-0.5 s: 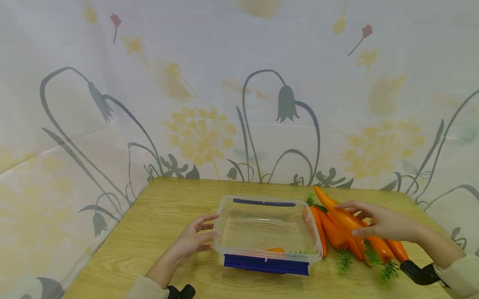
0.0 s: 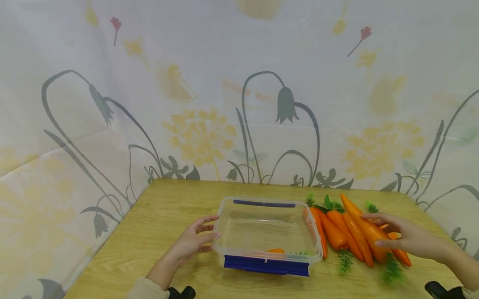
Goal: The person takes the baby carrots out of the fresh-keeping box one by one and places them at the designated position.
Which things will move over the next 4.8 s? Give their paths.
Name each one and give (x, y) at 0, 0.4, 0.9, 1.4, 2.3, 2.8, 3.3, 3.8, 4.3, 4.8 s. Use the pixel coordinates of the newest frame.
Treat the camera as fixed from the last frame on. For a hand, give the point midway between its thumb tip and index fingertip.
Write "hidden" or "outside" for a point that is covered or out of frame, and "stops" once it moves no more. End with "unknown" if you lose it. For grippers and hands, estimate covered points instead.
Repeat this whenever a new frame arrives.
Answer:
large orange carrot with green leaves: (367, 228) (387, 230) (405, 226) (411, 236) (404, 241) stops
right hand: (368, 227) (385, 228) (403, 223) (407, 234) (401, 236) (392, 224) (370, 216) (351, 207) (334, 203) (317, 199)

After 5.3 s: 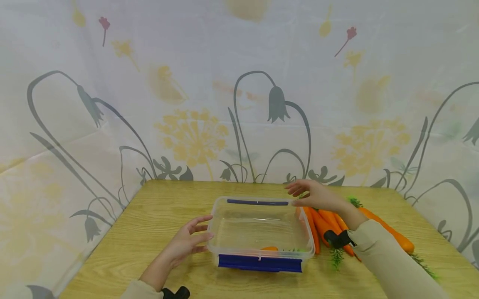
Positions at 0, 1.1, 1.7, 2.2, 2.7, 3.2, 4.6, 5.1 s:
orange carrot with green leaves: (267, 249) (267, 249) (254, 245) (251, 234) (256, 224) (268, 210) (334, 196) (356, 206)
right hand: (289, 195) (263, 236) (262, 242) (260, 239) (266, 230) (277, 219) (336, 207) (359, 213)

